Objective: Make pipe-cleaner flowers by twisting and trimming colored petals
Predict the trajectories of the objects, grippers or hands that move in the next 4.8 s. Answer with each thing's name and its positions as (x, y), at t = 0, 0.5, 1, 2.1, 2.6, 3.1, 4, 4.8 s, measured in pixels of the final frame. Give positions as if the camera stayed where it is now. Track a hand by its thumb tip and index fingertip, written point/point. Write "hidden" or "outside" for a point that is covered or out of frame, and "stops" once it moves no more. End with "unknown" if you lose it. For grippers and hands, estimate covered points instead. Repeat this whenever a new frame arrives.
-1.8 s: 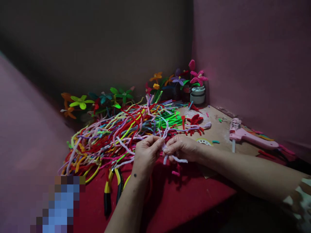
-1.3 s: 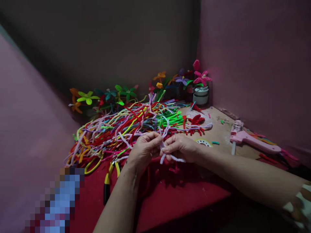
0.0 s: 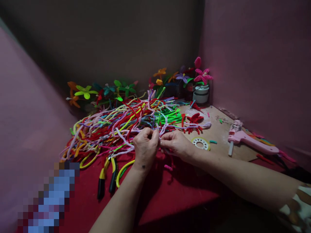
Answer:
lavender pipe-cleaner petal: (159, 139) (162, 131) (163, 133) (162, 136) (164, 134) (163, 134) (167, 130) (167, 130)
red and yellow handled scissors: (127, 168) (127, 168) (127, 168) (127, 168) (127, 168) (127, 168) (127, 168) (139, 167)
left hand: (158, 130)/(157, 139) (166, 136)/(160, 141) (166, 136)/(166, 139) (166, 140)/(162, 147) (161, 135)/(159, 141) (158, 133)/(157, 138) (169, 140)/(165, 146) (134, 170)/(136, 164)
right hand: (158, 145)/(163, 150) (163, 134)/(164, 133) (163, 134)/(164, 131) (163, 129)/(162, 134) (161, 134)/(163, 135) (160, 134)/(164, 139) (164, 129)/(167, 131) (166, 130)/(169, 131)

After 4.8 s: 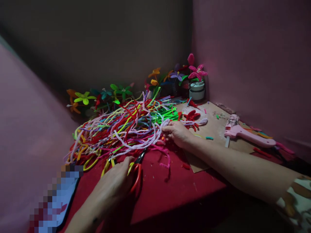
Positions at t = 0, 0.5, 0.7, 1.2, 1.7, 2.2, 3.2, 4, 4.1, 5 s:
lavender pipe-cleaner petal: (162, 129) (161, 130) (159, 131) (158, 136) (157, 141) (156, 143) (157, 135) (156, 137) (157, 138) (157, 134)
red and yellow handled scissors: (136, 167) (131, 161) (136, 156) (147, 153) (147, 157) (141, 164) hidden (121, 168) stops
left hand: (132, 170)/(135, 164) (131, 165)/(134, 156) (134, 161)/(139, 150) (145, 161)/(149, 146) (142, 162)/(145, 158) (135, 169)/(136, 170) (162, 135)/(156, 145) (160, 136)/(156, 146) (160, 138)/(156, 146) (159, 139)/(159, 143)
right hand: (161, 130)/(164, 131) (160, 131)/(161, 132) (160, 131)/(161, 134) (158, 141)/(157, 140) (157, 147)/(156, 144) (156, 147)/(158, 147) (156, 130)/(158, 135) (156, 133)/(158, 138) stops

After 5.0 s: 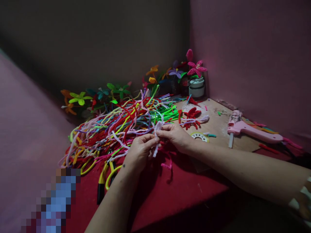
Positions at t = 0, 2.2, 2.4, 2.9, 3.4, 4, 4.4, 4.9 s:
lavender pipe-cleaner petal: (158, 133) (201, 118) (201, 118) (201, 118) (201, 118) (201, 118) hidden hidden
long lavender pipe cleaner: (134, 148) (134, 148) (134, 148) (144, 146) (147, 143) (151, 138) (156, 134) (158, 127)
left hand: (160, 138)/(160, 143) (183, 106)/(181, 106) (160, 109)/(158, 110) (140, 135)/(140, 135) (143, 144)/(142, 149) (147, 138)/(149, 140) (148, 143)/(154, 139) (143, 140)/(147, 138)
right hand: (156, 133)/(159, 138) (154, 139)/(155, 144) (154, 141)/(156, 147) (158, 140)/(161, 147) (160, 133)/(160, 138) (158, 125)/(156, 130) (168, 110)/(165, 112) (180, 97)/(173, 94)

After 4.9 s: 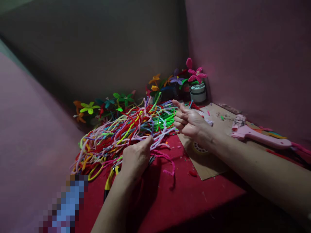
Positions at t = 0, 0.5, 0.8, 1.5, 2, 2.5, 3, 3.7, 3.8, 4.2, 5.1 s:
long lavender pipe cleaner: (162, 133) (163, 130) (162, 130) (162, 129) (159, 136) (166, 147) (156, 137) (154, 143) (154, 143) (152, 142) (149, 141)
left hand: (147, 146)/(151, 145) (147, 144)/(149, 145) (153, 145)/(155, 146) (140, 137)/(142, 140) (145, 135)/(149, 139) (157, 140)/(161, 145) (154, 137)/(155, 133) (151, 136)/(155, 141) (152, 136)/(156, 142) (153, 136)/(154, 138) (146, 136)/(148, 136)
right hand: (180, 104)/(174, 102) (185, 99)/(180, 99) (164, 123)/(159, 122) (179, 110)/(184, 109) (171, 120)/(170, 120) (168, 123)/(166, 126) (160, 133)/(159, 140) (156, 148)/(157, 155) (156, 149)/(157, 155) (154, 150)/(160, 156) (157, 147)/(153, 152)

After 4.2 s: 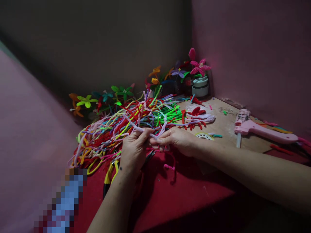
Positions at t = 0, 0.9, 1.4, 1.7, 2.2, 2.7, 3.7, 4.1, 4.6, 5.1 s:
left hand: (153, 129)/(154, 132) (146, 129)/(148, 130) (156, 135)/(157, 137) (153, 133)/(154, 136) (152, 133)/(153, 136) (150, 132)/(150, 138) (159, 136)/(156, 141) (157, 135)/(153, 144) (154, 133)/(153, 136) (158, 135)/(157, 140)
right hand: (155, 144)/(161, 150) (157, 141)/(153, 146) (157, 142)/(159, 145) (160, 140)/(158, 141) (158, 143)/(157, 142) (159, 140)/(157, 142) (160, 144)/(165, 152) (159, 144)/(164, 151) (158, 145)/(158, 147) (158, 144)/(159, 147)

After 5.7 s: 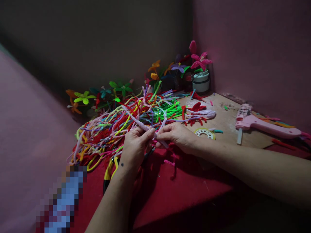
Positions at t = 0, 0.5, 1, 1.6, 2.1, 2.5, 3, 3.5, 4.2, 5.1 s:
long lavender pipe cleaner: (151, 131) (152, 130) (153, 127) (155, 129) (151, 133) (152, 134) (154, 129) (155, 131) (157, 133) (159, 139)
left hand: (155, 131)/(155, 133) (156, 131)/(157, 137) (154, 132)/(155, 130) (156, 138)/(158, 138) unknown
right hand: (156, 138)/(159, 142) (156, 135)/(160, 142) (159, 134)/(159, 136) (161, 139)/(162, 140) (161, 138)/(161, 142) (158, 135)/(160, 139) (158, 137)/(159, 141) (158, 136)/(159, 140) (159, 130)/(156, 132) (159, 135)/(157, 139)

